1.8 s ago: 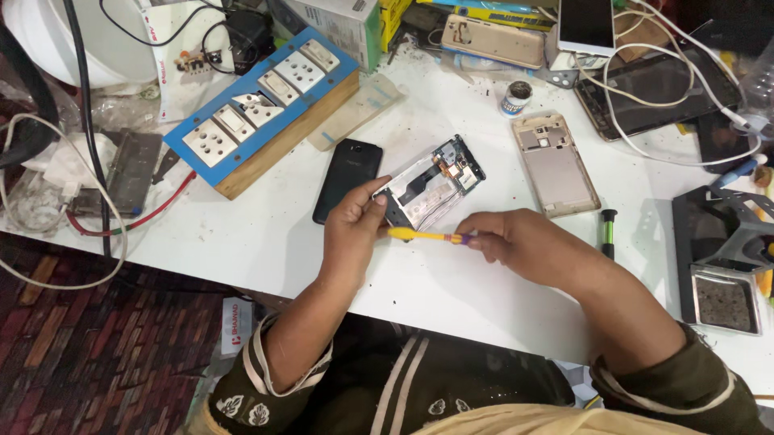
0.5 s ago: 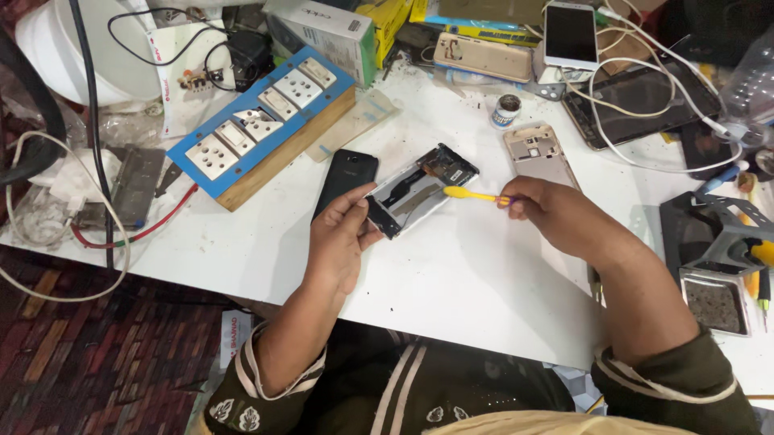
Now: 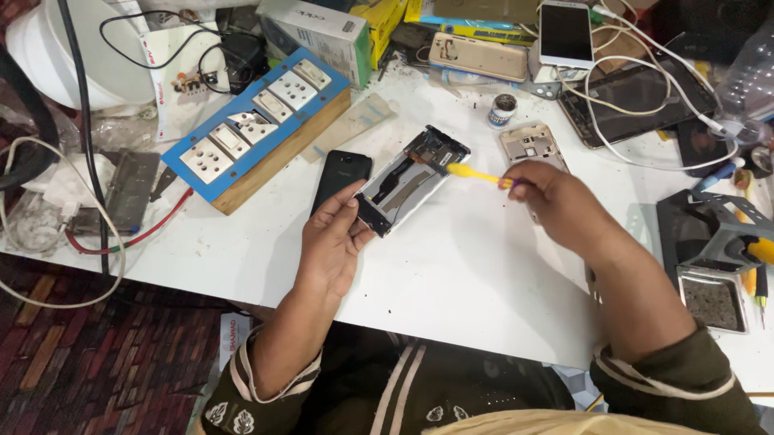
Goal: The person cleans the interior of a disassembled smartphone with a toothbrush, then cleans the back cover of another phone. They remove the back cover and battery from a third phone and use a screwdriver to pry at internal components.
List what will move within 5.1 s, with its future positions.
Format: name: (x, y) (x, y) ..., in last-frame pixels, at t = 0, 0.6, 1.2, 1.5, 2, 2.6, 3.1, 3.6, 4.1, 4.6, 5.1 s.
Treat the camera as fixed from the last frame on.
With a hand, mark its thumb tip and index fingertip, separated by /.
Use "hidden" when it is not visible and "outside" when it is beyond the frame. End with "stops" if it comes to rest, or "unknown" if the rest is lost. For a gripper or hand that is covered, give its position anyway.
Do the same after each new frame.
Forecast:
yellow and purple toothbrush: (505, 182) (507, 179) (485, 190) (486, 192) (474, 200) (495, 180) (483, 196) (499, 164) (499, 180) (507, 184) (512, 185)
opened smartphone body with exposed circuitry: (412, 181) (411, 180) (410, 176) (412, 177) (413, 177) (411, 176) (414, 178) (427, 195) (440, 212) (452, 208) (453, 207)
left hand: (354, 201)/(364, 186) (352, 200)/(363, 183) (351, 201)/(361, 184) (352, 201)/(362, 182) (352, 199)/(363, 181) (351, 200)/(363, 181) (352, 200)/(363, 182) (370, 206)/(378, 184) (390, 212)/(402, 199) (404, 199)/(409, 186) (407, 195)/(413, 181)
right hand: (519, 194)/(505, 189) (513, 186)/(504, 184) (490, 197)/(482, 188) (494, 198)/(484, 189) (478, 205)/(467, 195) (503, 190)/(495, 182) (484, 204)/(477, 196) (492, 188)/(491, 180) (493, 206)/(495, 204) (503, 212)/(513, 212) (505, 213)/(517, 215)

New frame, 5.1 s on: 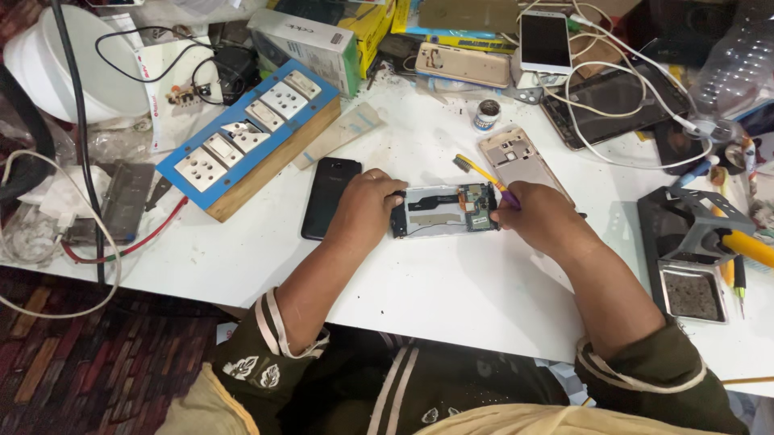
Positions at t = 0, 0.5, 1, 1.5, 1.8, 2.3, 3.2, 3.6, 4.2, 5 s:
yellow and purple toothbrush: (501, 187) (508, 168) (580, 137) (516, 174) (608, 139) (595, 144) (544, 165) (505, 186) (476, 190) (477, 206)
opened smartphone body with exposed circuitry: (444, 210) (448, 229) stops
gold Mi phone back cover: (519, 164) (519, 164) (519, 164) (517, 159) (540, 150) (544, 166) (495, 158) (492, 154) (502, 148) (489, 133)
left hand: (399, 200)/(404, 186) (424, 259)/(423, 213) (436, 242)/(438, 211) (443, 245)/(438, 210) (442, 229)/(438, 204) (427, 218)/(435, 207) (456, 204)/(445, 132) (453, 190)/(457, 138) (439, 161)/(460, 130) (414, 143)/(449, 120)
right hand: (495, 215)/(507, 216) (494, 191)/(498, 184) (562, 153)/(572, 155) (511, 194)/(526, 194) (570, 164)/(577, 166) (566, 170)/(573, 174) (547, 184)/(525, 184) (506, 202)/(505, 164) (481, 217)/(474, 179) (487, 230)/(469, 194)

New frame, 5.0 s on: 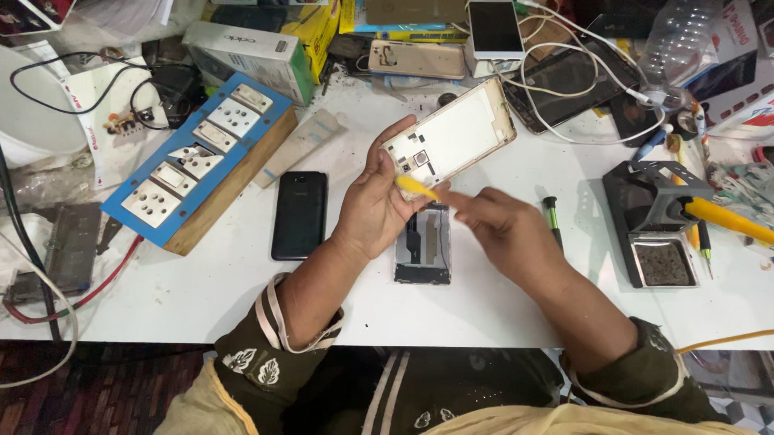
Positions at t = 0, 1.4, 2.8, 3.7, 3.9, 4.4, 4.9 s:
yellow and purple toothbrush: (450, 201) (466, 190) (553, 139) (522, 146) (491, 169) (455, 187) (452, 197)
gold Mi phone back cover: (447, 139) (462, 154) (459, 150) (436, 130) (433, 127) (443, 135) (455, 144)
left hand: (379, 145)/(411, 117) (397, 151)/(427, 129) (387, 150)/(420, 128) (366, 141)/(395, 112) (363, 140)/(392, 111) (371, 144)/(400, 116) (380, 146)/(416, 123)
right hand: (464, 222)/(441, 190) (495, 210)/(464, 183) (564, 155)/(555, 125) (540, 171)/(524, 136) (507, 191)/(487, 161) (493, 212)/(457, 180) (479, 223)/(463, 198)

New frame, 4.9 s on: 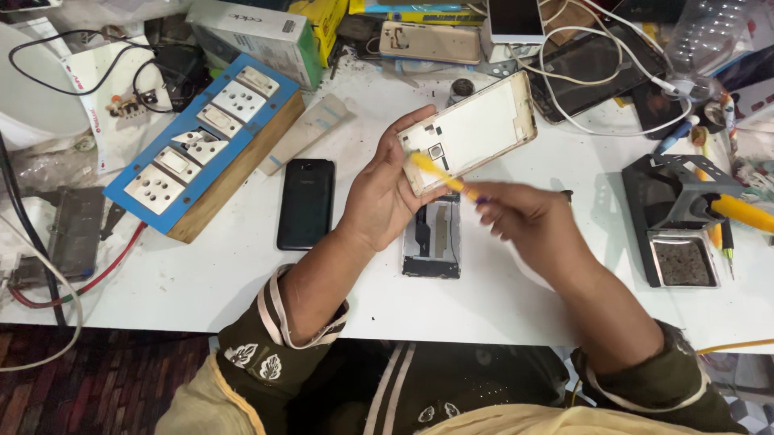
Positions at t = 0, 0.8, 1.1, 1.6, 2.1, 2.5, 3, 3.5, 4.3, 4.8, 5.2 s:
yellow and purple toothbrush: (462, 188) (565, 133) (562, 134) (573, 147) (574, 154) (575, 160) (562, 180) (557, 190) (561, 177) (565, 185) (497, 220)
gold Mi phone back cover: (468, 133) (460, 128) (462, 132) (475, 151) (474, 150) (479, 166) (466, 155) (463, 159) (470, 160) (476, 158) (483, 159)
left hand: (390, 134)/(428, 111) (378, 129)/(419, 107) (382, 133)/(422, 112) (397, 143)/(435, 125) (405, 151)/(440, 128) (415, 154)/(449, 137) (406, 153)/(437, 133) (408, 153)/(438, 136) (421, 158)/(449, 141) (432, 168)/(456, 147) (425, 160)/(457, 138)
right hand: (489, 216)/(473, 189) (574, 152)/(569, 132) (570, 152)/(566, 132) (585, 162)/(579, 148) (587, 167)/(578, 151) (587, 173)/(579, 155) (574, 193)/(566, 180) (570, 203)/(559, 189) (579, 197)/(569, 173) (585, 204)/(573, 184) (525, 237)/(496, 213)

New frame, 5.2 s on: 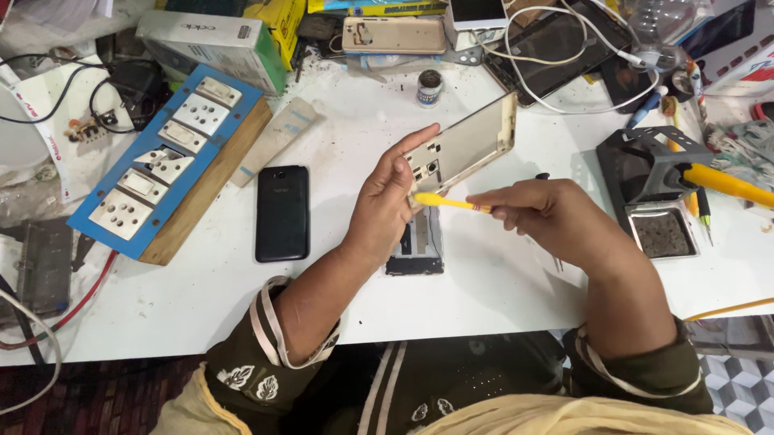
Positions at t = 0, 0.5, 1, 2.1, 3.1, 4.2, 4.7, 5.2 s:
yellow and purple toothbrush: (480, 208) (547, 166) (536, 157) (537, 173) (562, 201) stops
gold Mi phone back cover: (460, 149) (455, 149) (459, 168) (459, 164) (435, 188) (418, 212) (418, 215) (428, 210)
left hand: (401, 156)/(432, 130) (398, 155)/(428, 132) (387, 148)/(420, 133) (442, 186)/(439, 154) (419, 184)/(398, 126) (403, 212)/(391, 179) (405, 222)/(388, 180) (414, 215)/(421, 166)
right hand: (510, 222)/(479, 201) (568, 186)/(552, 158) (522, 195)/(530, 155) (502, 201)/(507, 193) (462, 204)/(463, 134) (439, 230)/(447, 167) (440, 237)/(446, 170) (445, 234)/(454, 156)

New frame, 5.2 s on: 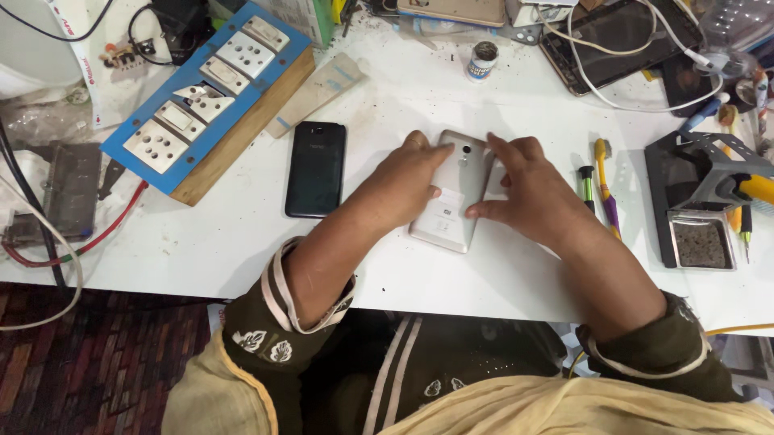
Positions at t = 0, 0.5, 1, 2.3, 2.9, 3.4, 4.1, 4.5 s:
gold Mi phone back cover: (452, 191) (470, 200) (485, 187) (505, 144) (506, 135) (511, 144) (235, 212) (250, 194)
left hand: (437, 195)/(452, 146) (461, 243)/(464, 143) (467, 203)/(464, 177) (447, 147)/(450, 132) (440, 133)/(452, 136) (452, 152)/(462, 145) (197, 253)/(208, 245) (221, 225)/(218, 223)
right hand: (467, 218)/(488, 140) (484, 195)/(504, 152) (521, 158)/(520, 150) (564, 126)/(556, 133) (588, 111)/(570, 107) (587, 111)/(569, 112) (566, 129)/(569, 103) (561, 124)/(562, 100)

